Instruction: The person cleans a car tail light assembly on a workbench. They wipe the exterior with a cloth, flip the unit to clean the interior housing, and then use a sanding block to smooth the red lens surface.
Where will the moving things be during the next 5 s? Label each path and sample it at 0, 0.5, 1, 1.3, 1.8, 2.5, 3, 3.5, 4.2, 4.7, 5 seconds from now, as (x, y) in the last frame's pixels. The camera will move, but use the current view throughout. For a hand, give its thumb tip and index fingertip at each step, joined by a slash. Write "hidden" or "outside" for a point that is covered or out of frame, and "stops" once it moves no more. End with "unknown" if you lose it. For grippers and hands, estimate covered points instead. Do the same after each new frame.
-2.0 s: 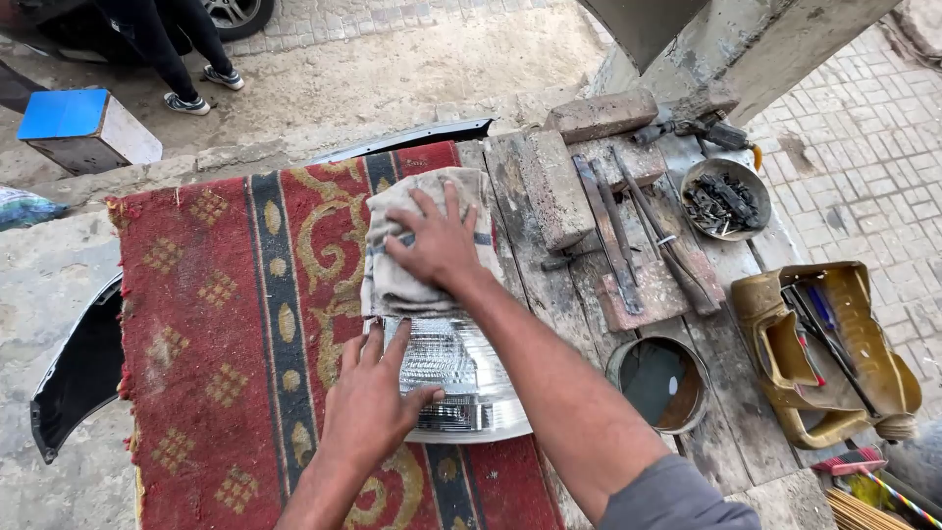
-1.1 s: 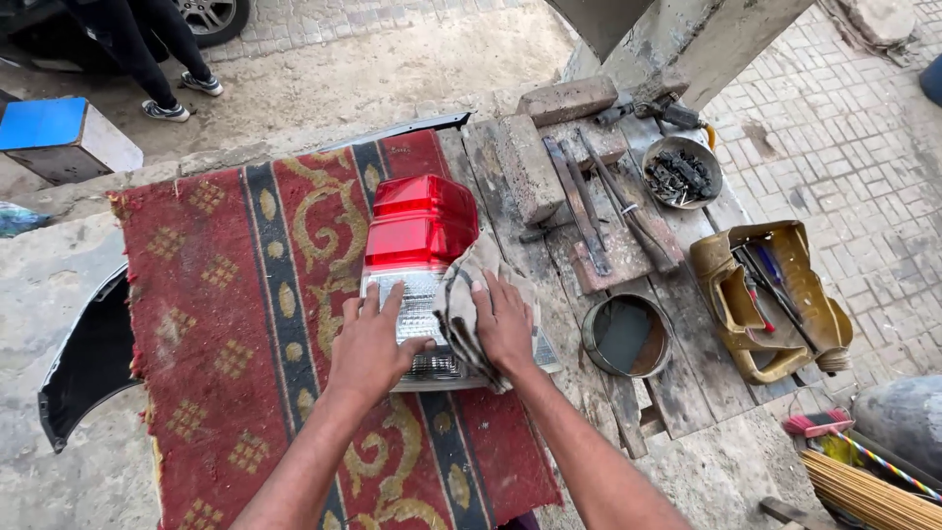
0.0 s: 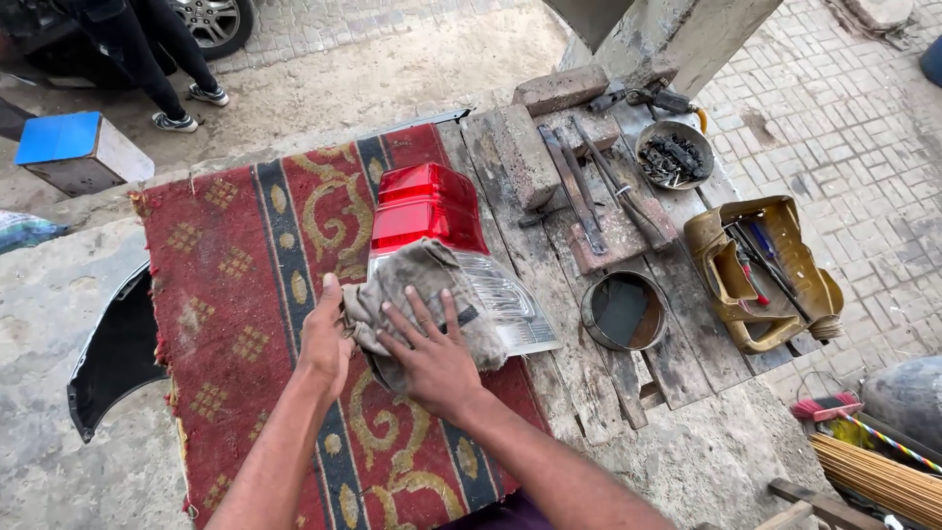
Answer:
red and clear car tail light: (439, 262) (428, 265) (437, 270) (437, 269) (436, 271) (430, 296) (421, 284) (418, 310) (414, 320) (426, 316) (448, 313)
grey cloth with dark stripe: (419, 309) (485, 285) (467, 400) (368, 413) (267, 365) stops
left hand: (333, 272)/(358, 283) (354, 277)/(358, 288) (378, 295)/(352, 287) (391, 383)/(383, 376) (393, 271)/(379, 268) (328, 257)/(365, 280) (335, 243)/(344, 251) (350, 283)/(355, 268) (343, 294)/(356, 278) (354, 289)/(351, 277) (338, 267)/(341, 257)
right hand: (393, 356)/(374, 332) (489, 263)/(492, 256) (475, 386)/(475, 386) (375, 417)/(361, 385) (509, 331)/(511, 340) (518, 376)/(519, 359) (526, 347)/(528, 331) (507, 314)/(532, 288) (381, 345)/(401, 276) (526, 350)/(523, 358) (554, 363)/(550, 341)

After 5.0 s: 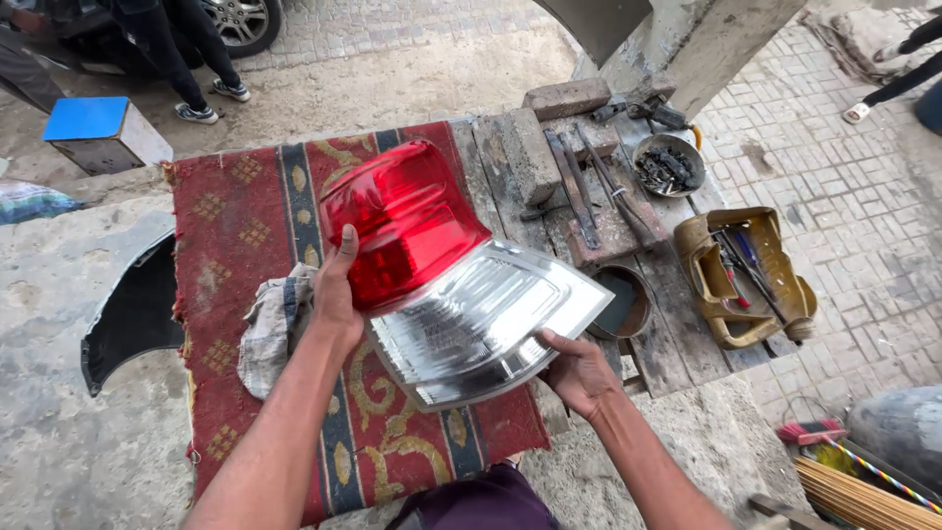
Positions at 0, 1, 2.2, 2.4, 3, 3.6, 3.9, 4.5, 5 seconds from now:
red and clear car tail light: (449, 280) (456, 248) (442, 262) (438, 264) (450, 265) (469, 277) (474, 287) stops
left hand: (357, 219)/(356, 221) (444, 190)/(392, 220) (395, 263)/(394, 248) (394, 266)/(396, 244) (386, 256)/(403, 213) (414, 259)/(436, 228) (416, 266)/(437, 243) (414, 271)/(434, 251) (413, 274)/(431, 251)
right hand: (543, 338)/(540, 321) (477, 315)/(494, 301) (600, 177)/(556, 211) (570, 197)/(535, 222) (534, 237)/(523, 234) (536, 262)/(529, 265) (548, 260)/(541, 271) (557, 262)/(555, 275) (548, 260)/(550, 275)

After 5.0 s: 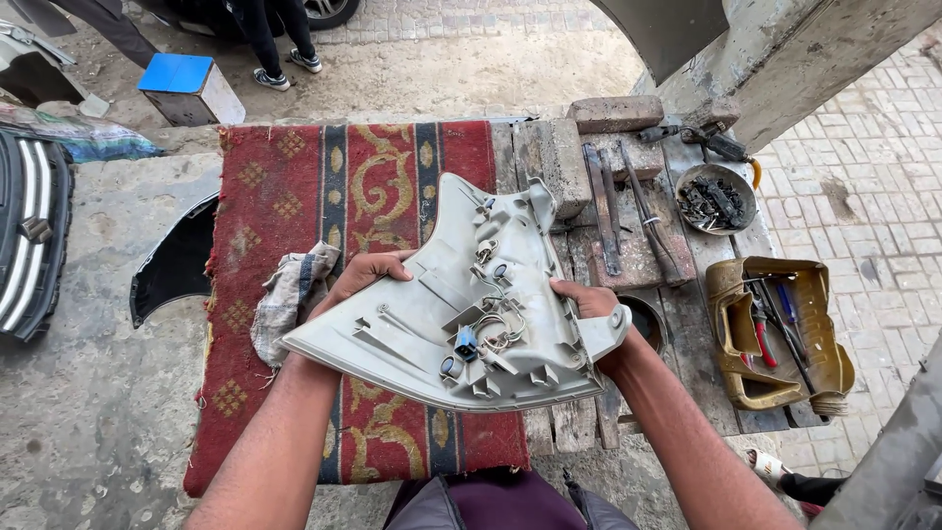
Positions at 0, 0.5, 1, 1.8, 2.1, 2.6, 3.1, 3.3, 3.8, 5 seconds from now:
red and clear car tail light: (464, 306) (471, 303) (482, 289) (479, 279) (462, 292) (447, 293) (445, 295) (446, 287) (415, 292) (458, 281)
grey cloth with dark stripe: (291, 299) (291, 299) (291, 299) (291, 299) (291, 299) (291, 299) (291, 299) (295, 295) (414, 253) (514, 307)
left hand: (408, 276)/(435, 255) (412, 285)/(437, 255) (418, 283)/(436, 243) (396, 217)/(411, 227) (376, 215)/(366, 222) (385, 232)/(372, 243) (362, 240)/(359, 251) (318, 316)/(316, 310) (425, 263)/(433, 249) (417, 320)/(422, 282)
right hand: (546, 285)/(548, 300) (559, 290)/(560, 298) (567, 275)/(573, 269) (542, 282)/(563, 238) (531, 278)/(539, 234) (539, 324)/(542, 303) (545, 316)/(532, 303) (543, 311)/(529, 300) (492, 275)/(504, 251) (507, 313)/(516, 312)

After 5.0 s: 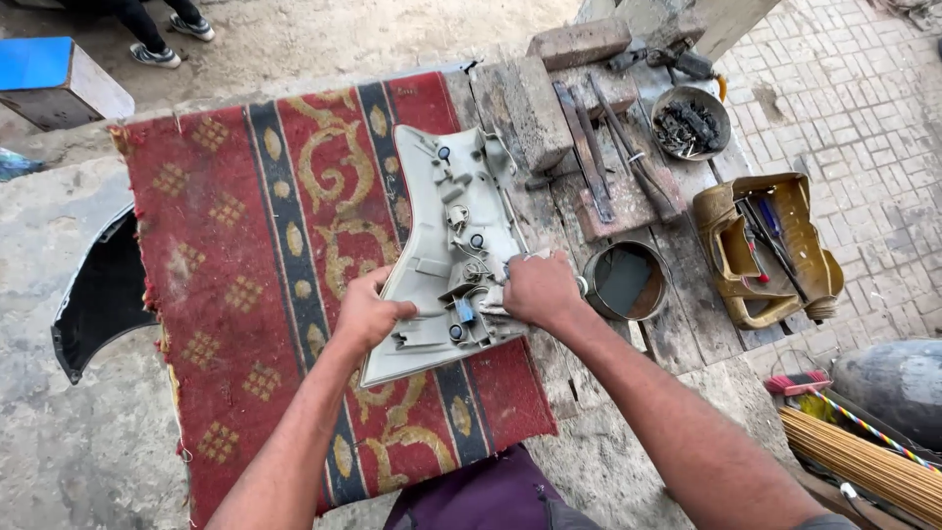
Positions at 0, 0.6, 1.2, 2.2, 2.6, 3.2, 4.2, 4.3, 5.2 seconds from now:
red and clear car tail light: (453, 262) (460, 266) (455, 265) (462, 269) (464, 269) (469, 280) (482, 282) (481, 279) (454, 269)
grey cloth with dark stripe: (523, 280) (545, 290) (459, 299) (426, 333) (460, 339) (478, 371) (460, 411) (451, 399) (436, 321)
left hand: (418, 315)/(413, 271) (416, 321)/(411, 294) (428, 322)/(419, 296) (410, 332)/(403, 281) (411, 325)/(400, 283) (430, 337)/(406, 292) (420, 352)/(413, 323) (426, 358)/(414, 326) (423, 339)/(407, 307)
right hand: (511, 285)/(518, 282) (532, 285)/(523, 272) (488, 296)/(462, 296) (448, 348)/(423, 319) (460, 352)/(453, 346) (487, 378)/(469, 379) (450, 393)/(426, 393) (453, 386)/(430, 386) (456, 332)/(425, 312)

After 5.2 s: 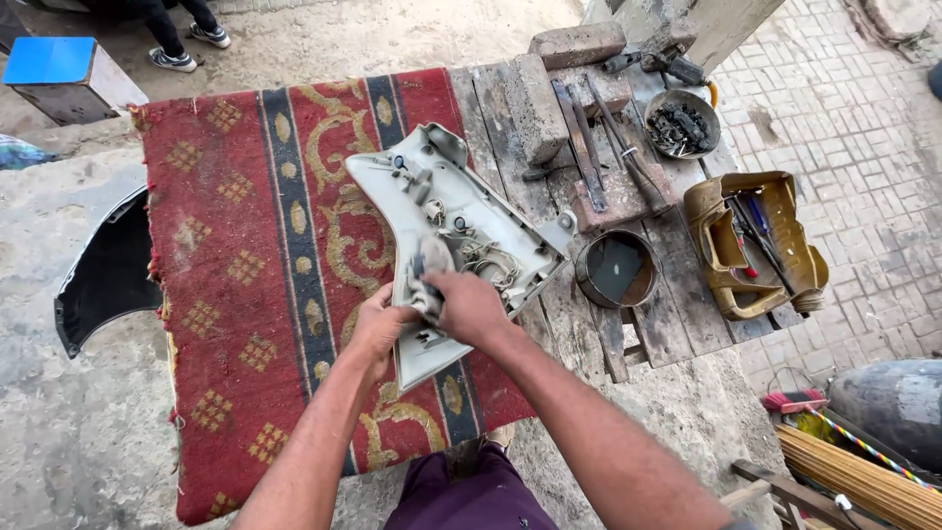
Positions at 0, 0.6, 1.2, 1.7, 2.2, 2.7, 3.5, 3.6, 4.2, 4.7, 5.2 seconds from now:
red and clear car tail light: (449, 250) (444, 250) (455, 274) (459, 277) (456, 279) (451, 270) (452, 271) (451, 270) (477, 263) (459, 263) (458, 266)
grey cloth with dark stripe: (428, 280) (459, 237) (430, 248) (471, 124) (452, 152) (501, 299) (481, 273) (482, 272) (489, 231) (532, 227) (507, 242)
left hand: (416, 315)/(402, 287) (437, 275)/(427, 268) (425, 304)/(420, 301) (435, 303)/(422, 281) (432, 307)/(416, 281) (430, 307)/(412, 285) (432, 309)/(416, 285) (434, 308)/(415, 284) (456, 294)/(448, 259) (435, 297)/(421, 270) (435, 297)/(419, 268)
right hand: (449, 306)/(419, 287) (491, 251)/(463, 209) (450, 246)/(427, 211) (466, 172)/(454, 120) (462, 177)/(434, 143) (514, 300)/(514, 293) (501, 269)/(483, 239) (497, 263)/(482, 240) (504, 247)/(474, 227) (538, 255)/(522, 227) (528, 264)/(509, 244)

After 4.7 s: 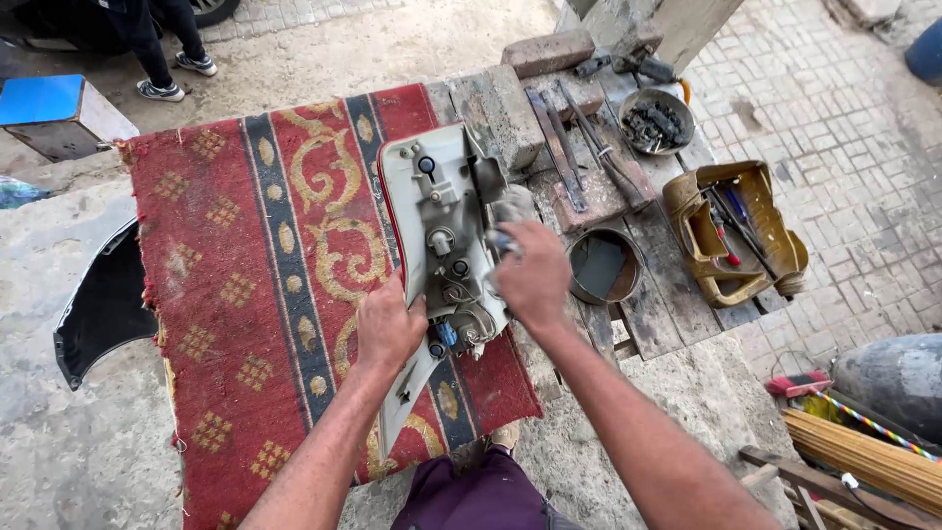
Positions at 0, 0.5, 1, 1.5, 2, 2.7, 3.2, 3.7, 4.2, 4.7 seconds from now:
red and clear car tail light: (442, 268) (440, 271) (437, 272) (441, 270) (446, 274) (441, 278) (433, 278) (446, 243) (443, 244) (455, 239)
grey cloth with dark stripe: (508, 228) (487, 245) (505, 285) (449, 302) (502, 276) (470, 321) (525, 355) (502, 321) (463, 298) (464, 340)
left hand: (420, 303)/(405, 277) (420, 303)/(402, 276) (416, 307)/(401, 291) (419, 303)/(404, 293) (432, 307)/(417, 281) (424, 303)/(405, 298) (421, 310)/(407, 302) (422, 288)/(409, 264) (418, 287)/(402, 256) (430, 283)/(413, 250)
right hand: (515, 255)/(498, 229) (508, 264)/(488, 246) (511, 316)/(504, 312) (445, 327)/(437, 317) (518, 306)/(499, 288) (489, 359)/(482, 345) (524, 367)/(524, 345) (513, 339)/(496, 302) (466, 341)/(450, 289) (466, 362)/(462, 354)

